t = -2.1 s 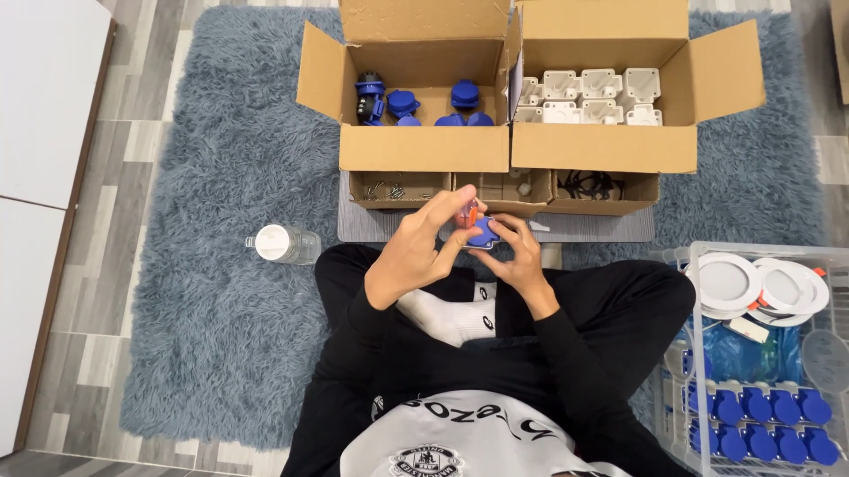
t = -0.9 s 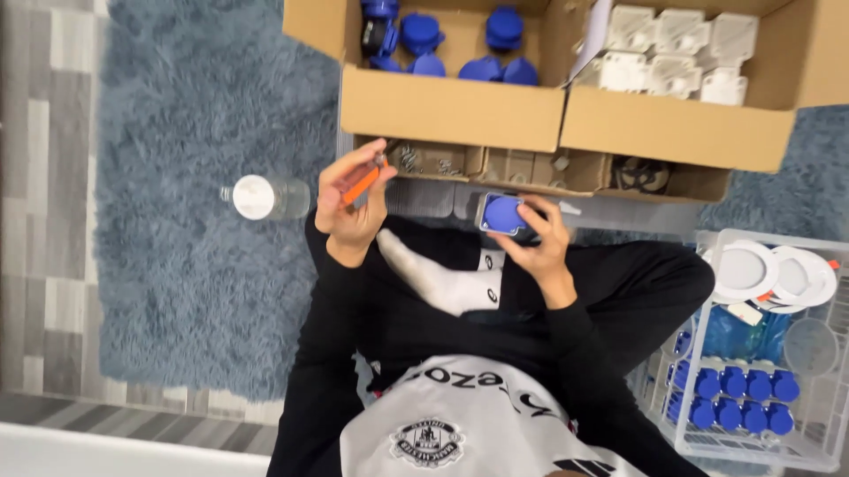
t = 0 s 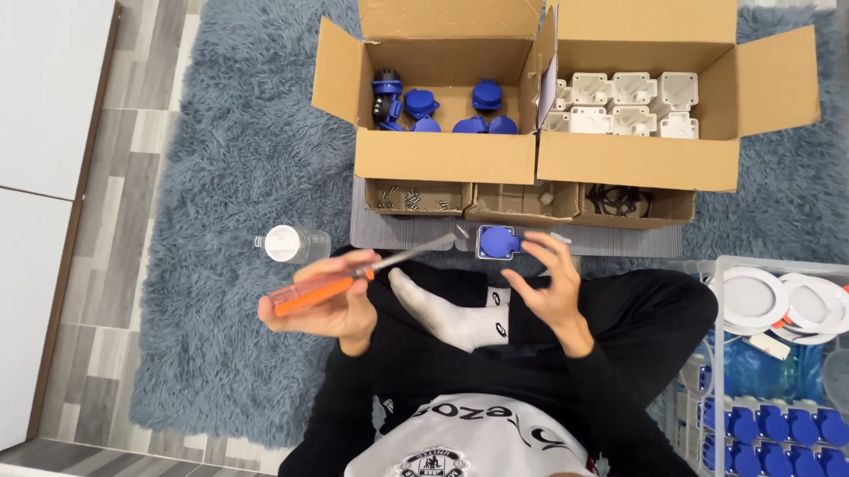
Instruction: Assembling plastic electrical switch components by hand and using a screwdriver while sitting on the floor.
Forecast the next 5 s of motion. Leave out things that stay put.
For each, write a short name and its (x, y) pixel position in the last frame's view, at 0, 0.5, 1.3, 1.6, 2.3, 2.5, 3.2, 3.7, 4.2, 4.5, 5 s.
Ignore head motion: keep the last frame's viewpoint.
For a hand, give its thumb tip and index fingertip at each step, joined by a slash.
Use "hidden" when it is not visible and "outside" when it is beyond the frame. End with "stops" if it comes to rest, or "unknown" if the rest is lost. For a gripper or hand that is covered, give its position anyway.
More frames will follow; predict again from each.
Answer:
orange-handled screwdriver: (348, 280) (418, 281) (419, 274) (419, 274) (419, 272) (419, 271) (369, 262) (380, 241) (404, 236) (418, 230) (440, 216)
left hand: (362, 282)/(267, 296) (423, 284)/(343, 258) (422, 277)/(340, 255) (423, 277)/(344, 254) (423, 267)/(349, 243) (420, 267)/(348, 243) (384, 261)/(288, 250) (400, 242)/(306, 224) (425, 239)/(344, 210) (440, 236)/(372, 197) (464, 231)/(419, 187)
right hand: (503, 268)/(522, 242) (517, 296)/(511, 283) (520, 287)/(523, 279) (517, 289)/(520, 281) (515, 296)/(523, 295) (512, 293)/(519, 295) (483, 261)/(486, 250) (480, 255)/(481, 254) (487, 255)/(494, 263) (490, 257)/(499, 266) (490, 260)/(505, 271)

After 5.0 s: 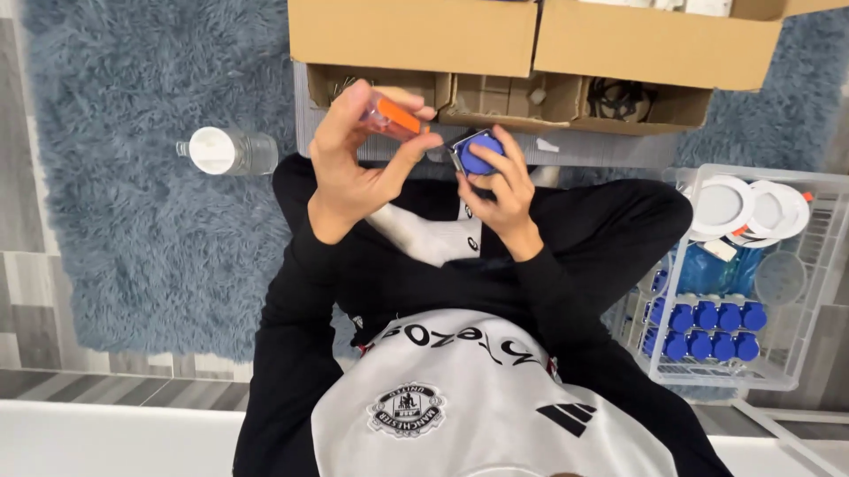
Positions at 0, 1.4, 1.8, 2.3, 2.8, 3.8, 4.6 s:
orange-handled screwdriver: (402, 122) (469, 121) stops
left hand: (434, 141)/(368, 80) (466, 116)/(488, 53) (483, 130)/(494, 63) (495, 135)/(508, 71) (487, 130)/(498, 62) (484, 126)/(496, 71) (479, 136)/(500, 75)

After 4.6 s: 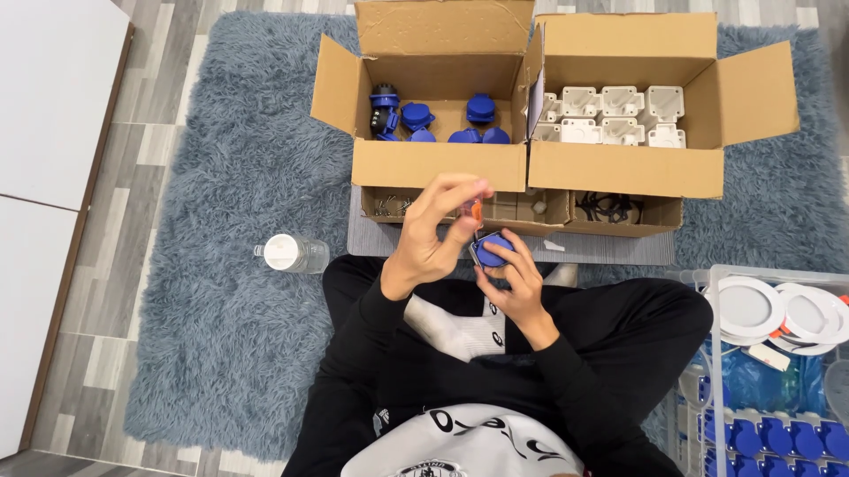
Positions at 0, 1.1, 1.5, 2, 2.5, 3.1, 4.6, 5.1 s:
left hand: (480, 219)/(490, 180) (484, 223)/(487, 181) (489, 219)/(485, 178) (488, 219)/(482, 174) (484, 221)/(483, 175) (496, 225)/(485, 180) (487, 219)/(486, 175) (471, 210)/(478, 170)

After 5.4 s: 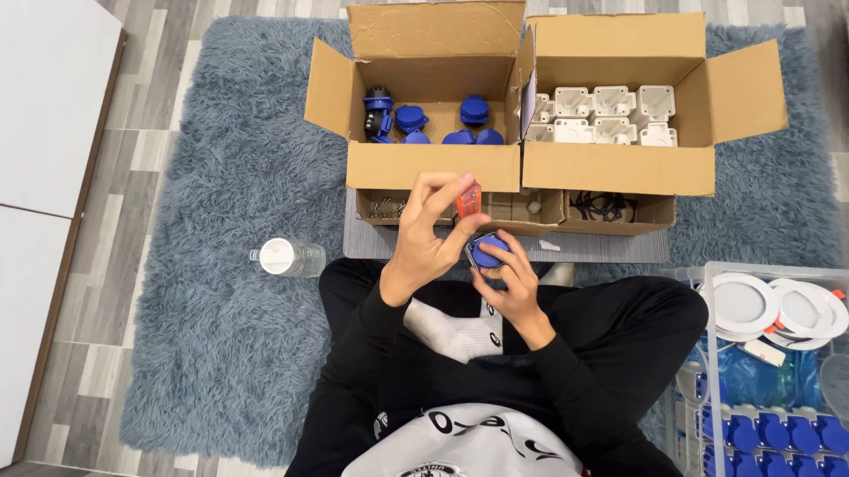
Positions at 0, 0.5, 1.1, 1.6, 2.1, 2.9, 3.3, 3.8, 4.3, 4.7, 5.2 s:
left hand: (486, 217)/(472, 171) (488, 225)/(476, 178) (486, 223)/(471, 174) (475, 226)/(472, 172) (461, 215)/(470, 175) (475, 223)/(467, 177) (461, 216)/(470, 175) (471, 220)/(468, 175) (478, 222)/(471, 180) (475, 223)/(469, 180) (474, 228)/(471, 181)

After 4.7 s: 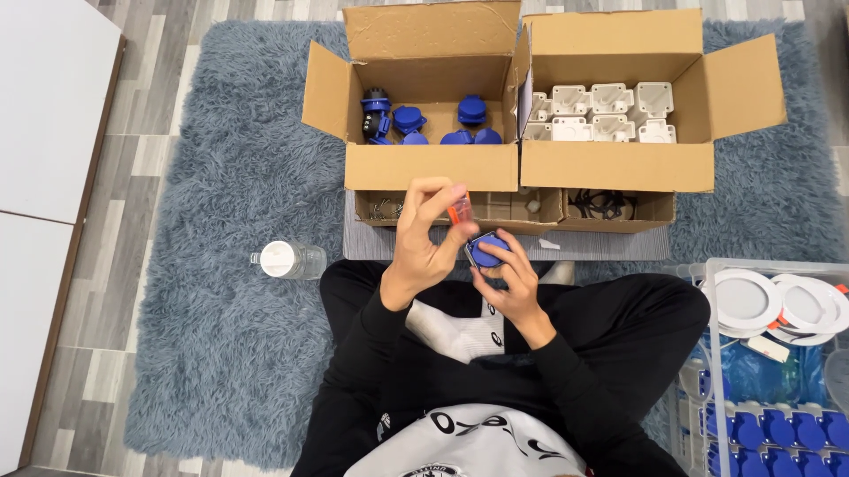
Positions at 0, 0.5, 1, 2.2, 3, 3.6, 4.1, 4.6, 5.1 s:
orange-handled screwdriver: (460, 213) (462, 218) (465, 217) (466, 209) (464, 214) (466, 212) (460, 225) (416, 318) (468, 331)
left hand: (473, 224)/(465, 181) (471, 229)/(467, 182) (476, 228)/(466, 179) (474, 219)/(463, 176) (471, 227)/(464, 180) (483, 227)/(463, 178) (477, 230)/(465, 182) (438, 317)/(441, 294) (470, 328)/(483, 340)
right hand: (474, 263)/(484, 270) (473, 263)/(483, 269) (473, 263)/(484, 269) (472, 263)/(483, 269) (472, 263)/(482, 269) (471, 263)/(482, 269) (473, 263)/(484, 269) (481, 261)/(500, 252) (486, 263)/(517, 233)

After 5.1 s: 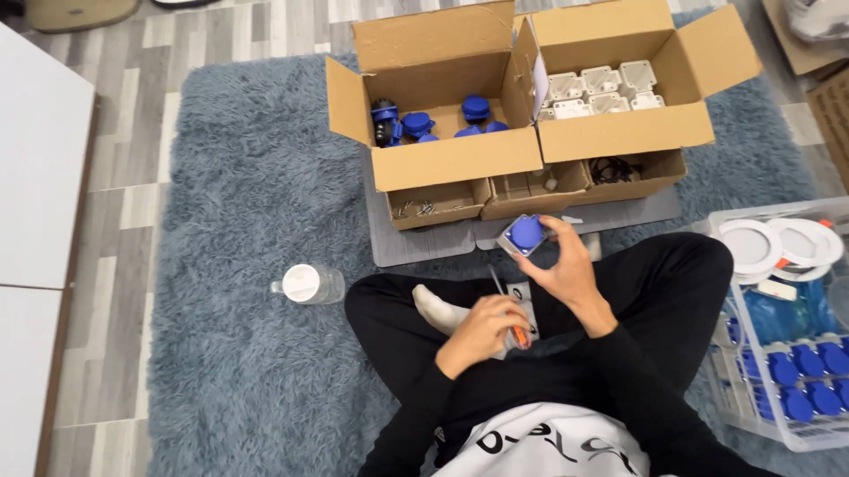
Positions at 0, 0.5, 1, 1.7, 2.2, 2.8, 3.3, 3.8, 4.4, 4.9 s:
orange-handled screwdriver: (513, 322) (512, 336) (527, 338) stops
white socket box with blue cap: (523, 236) (540, 260) (525, 296) (525, 309) (528, 303) (531, 306) (526, 299) stops
left hand: (510, 321)/(527, 329) (494, 347)/(516, 342) (502, 299)/(502, 276) (510, 303)/(513, 284) (536, 330)/(514, 278) (538, 327)/(522, 288) (530, 323)/(514, 281) (525, 316)/(513, 286) (513, 310)/(510, 289) (521, 315)/(506, 282)
right hand: (516, 254)/(543, 219) (545, 281)/(560, 235) (530, 322)/(532, 272) (530, 326)/(523, 288) (531, 310)/(524, 283) (537, 301)/(524, 281) (531, 313)/(524, 278) (531, 318)/(523, 276) (531, 328)/(521, 283) (529, 317)/(521, 281)

